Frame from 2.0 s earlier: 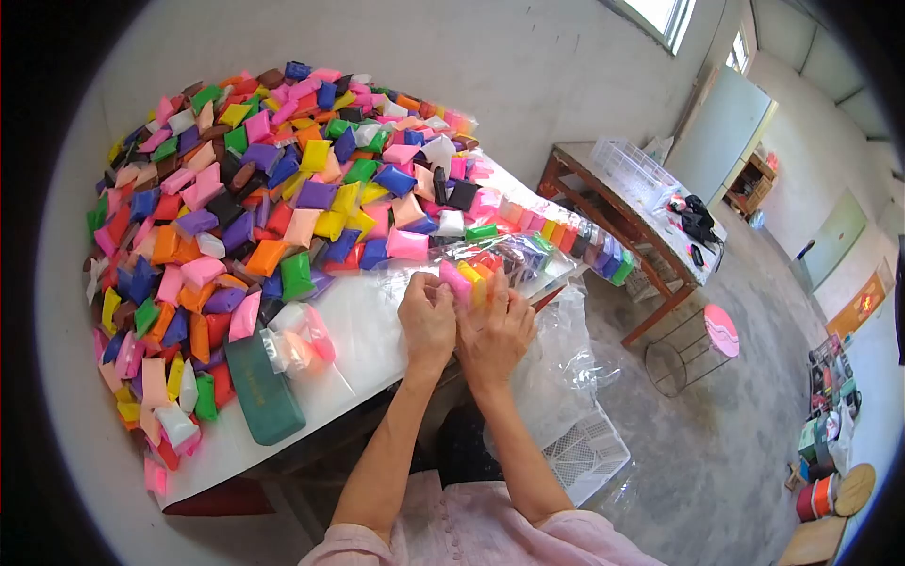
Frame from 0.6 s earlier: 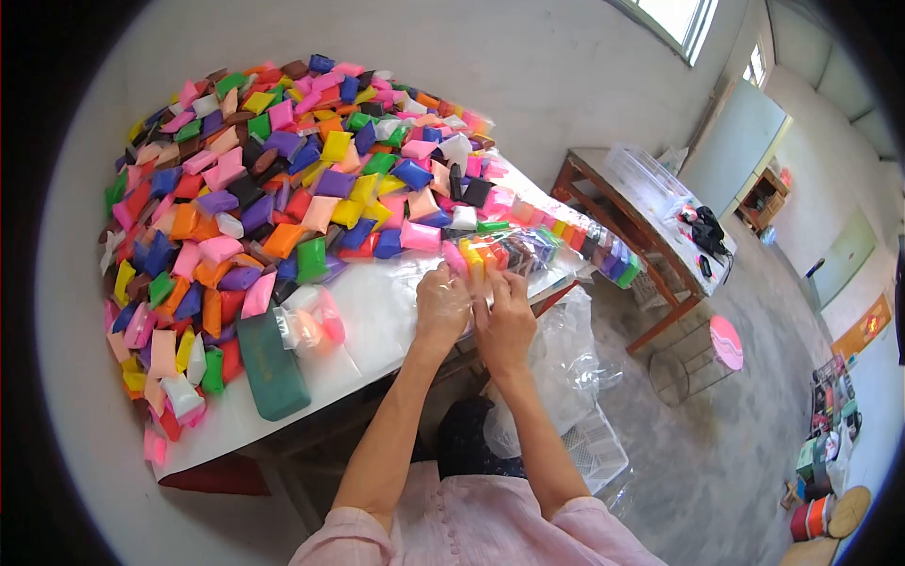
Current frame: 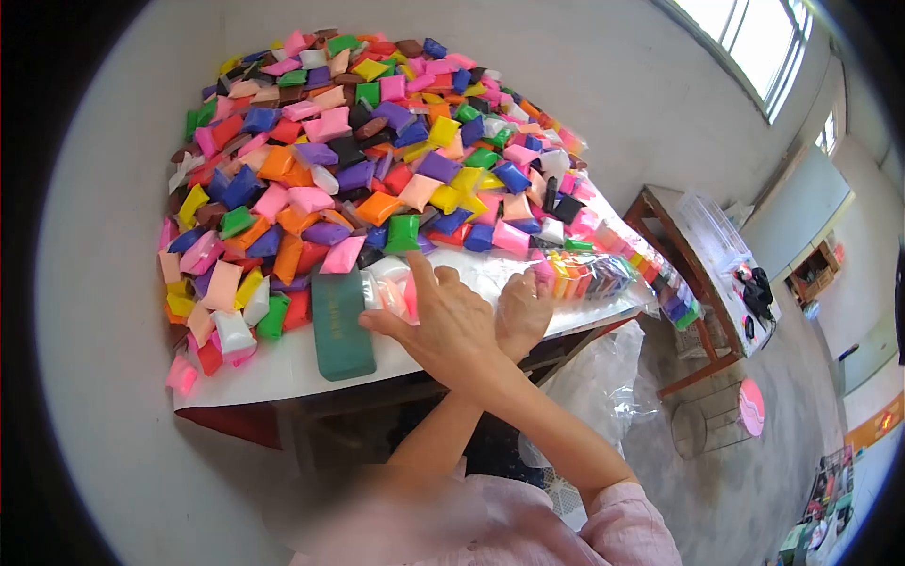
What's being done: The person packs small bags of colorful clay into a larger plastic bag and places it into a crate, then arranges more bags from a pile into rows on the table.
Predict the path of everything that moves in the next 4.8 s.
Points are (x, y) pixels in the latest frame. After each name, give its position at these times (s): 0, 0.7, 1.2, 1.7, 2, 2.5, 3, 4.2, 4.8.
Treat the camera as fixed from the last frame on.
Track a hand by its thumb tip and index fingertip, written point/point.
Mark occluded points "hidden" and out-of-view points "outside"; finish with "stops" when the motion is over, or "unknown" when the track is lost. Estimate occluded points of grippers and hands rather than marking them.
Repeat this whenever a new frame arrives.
stack of white, peach and pink clay packets: (394, 296) (388, 305) (395, 307) (576, 367) (562, 316) (548, 287) (547, 289) (536, 278) (525, 281)
left hand: (546, 282)/(533, 280) (541, 285)/(534, 280) (546, 284)/(538, 279) (537, 284)/(535, 264) (534, 288)/(528, 259) (514, 258)/(533, 264) (518, 279)/(511, 261) (503, 280)/(486, 288) (497, 286)/(487, 295)
right hand: (365, 323)/(417, 257) (387, 331)/(397, 296) (399, 329)/(402, 292) (571, 379)/(583, 349) (557, 332)/(568, 294) (545, 297)/(559, 264) (538, 300)/(555, 270) (526, 294)/(553, 264) (520, 296)/(540, 263)

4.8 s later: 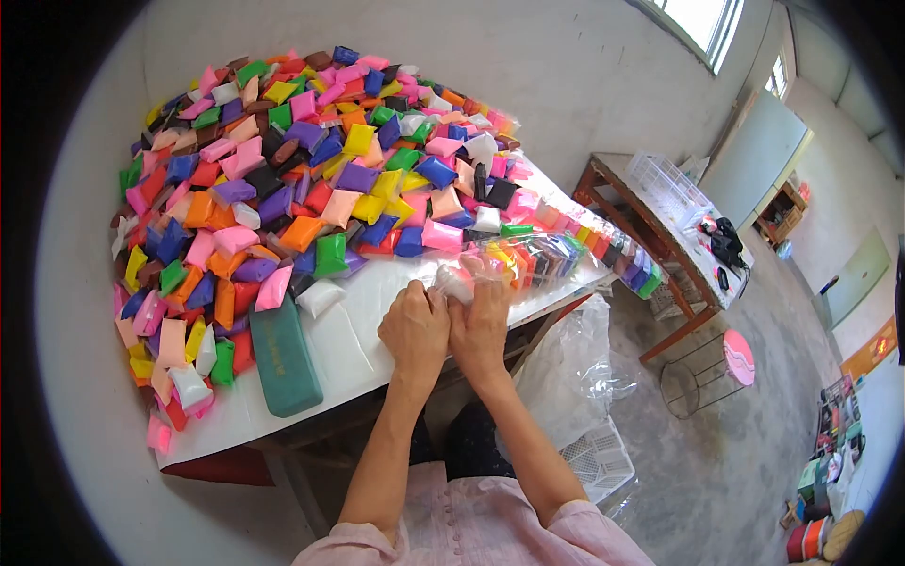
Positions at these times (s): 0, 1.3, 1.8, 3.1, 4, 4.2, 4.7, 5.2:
clear plastic bag with a row of clay packets: (520, 263) (504, 269) (498, 268) (463, 286) (440, 291) stops
stack of white, peach and pink clay packets: (458, 280) (443, 282) (440, 276) (395, 294) (376, 302) stops
left hand: (430, 290)/(423, 301) (426, 296)/(419, 294) (423, 299)/(418, 296) (388, 319)/(383, 276) (340, 404)/(308, 346) (289, 390)/(258, 334) (268, 305)/(273, 271) (259, 278)/(263, 255)
right hand: (455, 298)/(468, 259) (451, 322)/(462, 278) (457, 310)/(465, 291) (523, 304)/(559, 259) (529, 337)/(563, 296) (481, 392)/(488, 367) (322, 305)/(257, 245) (314, 290)/(254, 240)

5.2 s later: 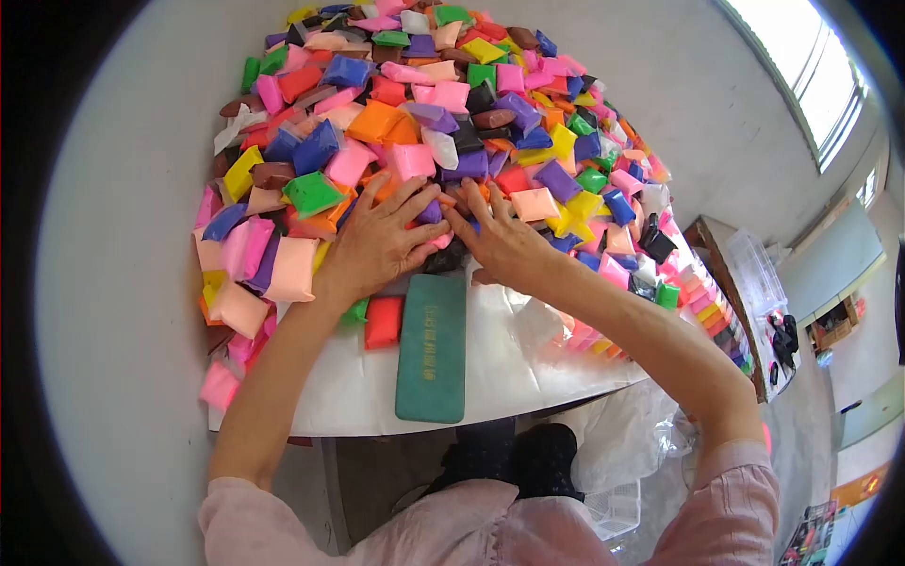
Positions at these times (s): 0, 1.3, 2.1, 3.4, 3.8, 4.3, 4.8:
clear plastic bag with a row of clay packets: (591, 337) (591, 337) (591, 337) (608, 327) (604, 322) stops
dark green case: (431, 348) (417, 324) (429, 339) (421, 326) stops
left hand: (430, 248)/(442, 225) (435, 254)/(445, 211) (446, 294)/(463, 249) (554, 349)/(552, 301) (550, 345)/(543, 310) (550, 341)/(530, 309) (550, 336)/(529, 331)
right hand: (477, 281)/(438, 203) (392, 392)/(413, 323) (670, 378)/(721, 362) (640, 355)/(703, 319) (630, 352)/(700, 315) (616, 346)/(695, 307) (614, 348)/(698, 309)

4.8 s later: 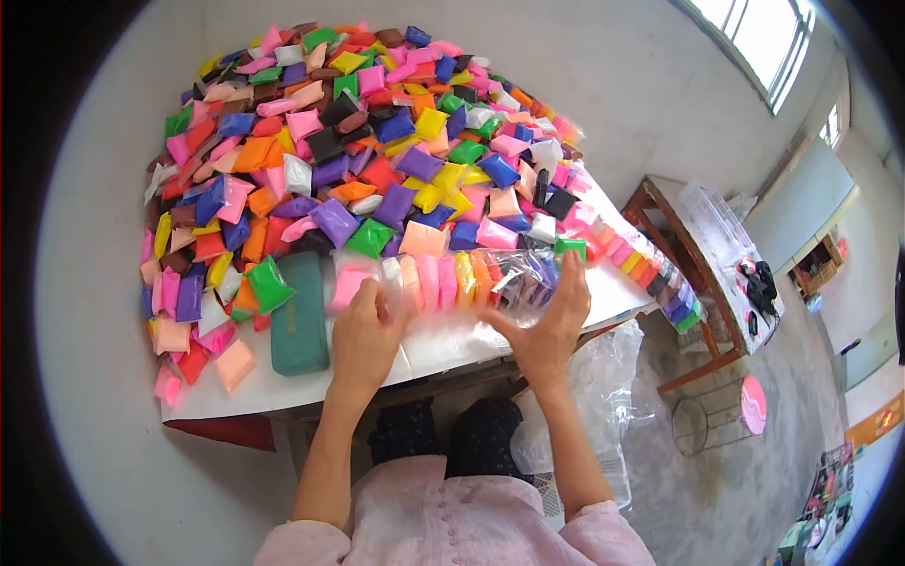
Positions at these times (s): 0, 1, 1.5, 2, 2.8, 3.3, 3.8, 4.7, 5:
clear plastic bag with a row of clay packets: (470, 282) (478, 280) (477, 279) (475, 281) (478, 284) (481, 286) (481, 289) (480, 294) (479, 298)
left hand: (405, 306)/(384, 305) (398, 309)/(383, 306) (395, 306)/(375, 313) (402, 311)/(377, 305) (392, 306)/(384, 308) (391, 309)/(383, 311) (393, 322)/(375, 330) (389, 311)/(374, 323) (385, 301)/(386, 321)
right hand: (485, 311)/(568, 252) (564, 295)/(580, 265) (562, 296)/(579, 277) (542, 303)/(580, 257) (575, 293)/(579, 270) (570, 300)/(581, 282) (559, 297)/(586, 288) (561, 292)/(584, 286) (559, 284)/(582, 281)

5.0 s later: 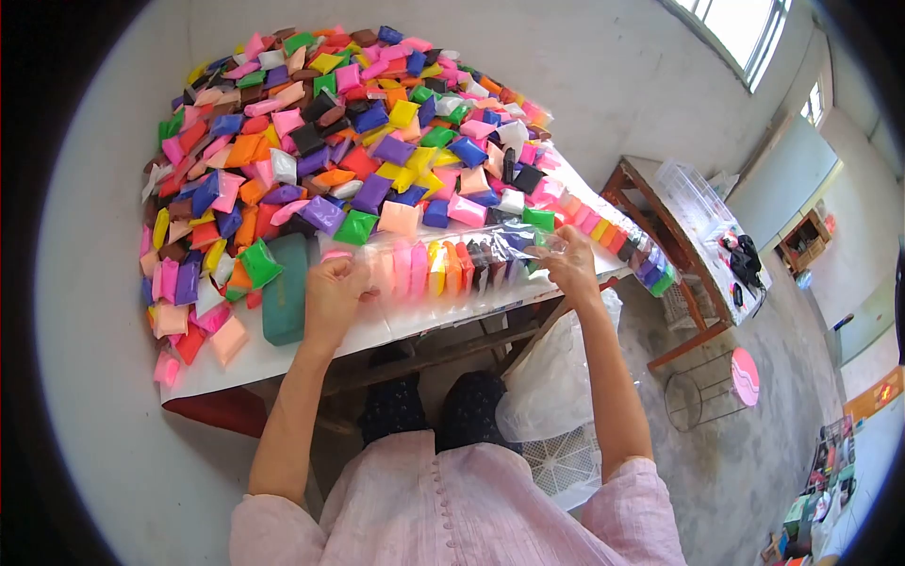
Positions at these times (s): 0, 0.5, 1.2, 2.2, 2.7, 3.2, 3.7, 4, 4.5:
clear plastic bag with a row of clay packets: (452, 266) (452, 271) (455, 270) (452, 243) (451, 240) (449, 249) (451, 252) (456, 253) (460, 254)
stack of white, peach and pink clay packets: (385, 272) (385, 276) (382, 272) (383, 251) (383, 249) (384, 252) (385, 255) stops
left hand: (364, 269)/(365, 288) (366, 280)/(356, 287) (486, 399)/(514, 361) (485, 327)/(510, 285) (483, 326)/(508, 285) (451, 363)/(474, 321) (418, 283)/(429, 231) (411, 288)/(420, 238) (402, 293)/(392, 230)
right hand: (527, 250)/(550, 247) (524, 253)/(544, 233) (518, 284)/(530, 235) (517, 282)/(503, 250) (499, 258)/(480, 242) (496, 282)/(478, 250) (502, 288)/(484, 256) (522, 283)/(515, 241) (526, 288)/(530, 238)

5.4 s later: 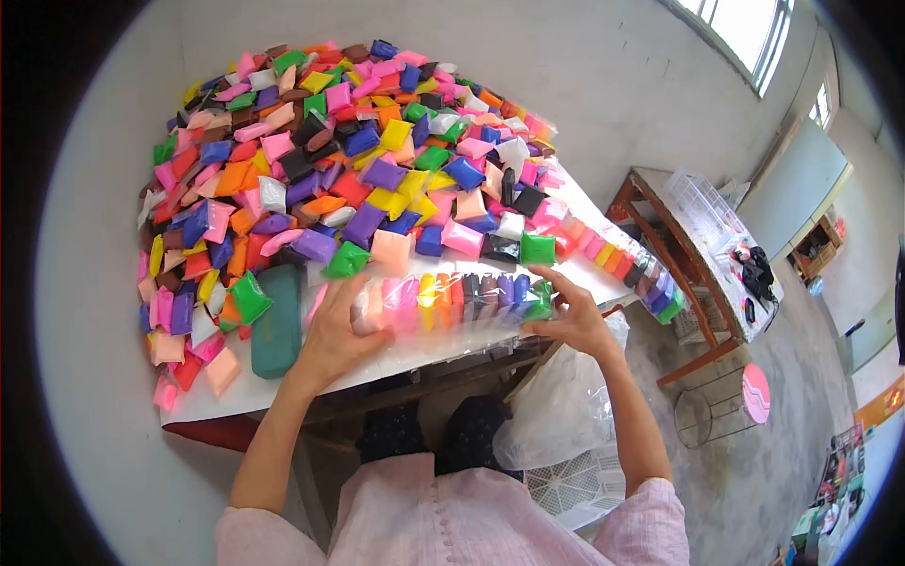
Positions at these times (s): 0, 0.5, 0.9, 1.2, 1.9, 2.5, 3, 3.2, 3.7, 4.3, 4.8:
clear plastic bag with a row of clay packets: (452, 303) (454, 285) (457, 283) (459, 282) (448, 284) (451, 282) (436, 272) (434, 272) (431, 279) stops
left hand: (388, 339)/(364, 277) (392, 290)/(377, 291) (403, 301)/(372, 255) (424, 314)/(427, 256) (409, 294)/(408, 269) (410, 289)/(413, 257) (479, 306)/(492, 267) (479, 302)/(488, 267) (501, 304)/(509, 267) (497, 304)/(501, 275) (501, 302)/(504, 268)
right hand: (529, 327)/(532, 268) (528, 269)/(532, 275) (522, 254)/(524, 265) (528, 248)/(537, 263) (493, 301)/(482, 264) (484, 297)/(489, 265) (488, 292)/(494, 262) (500, 300)/(509, 262) (516, 297)/(522, 263) (515, 278)/(513, 254) (527, 284)/(520, 255)

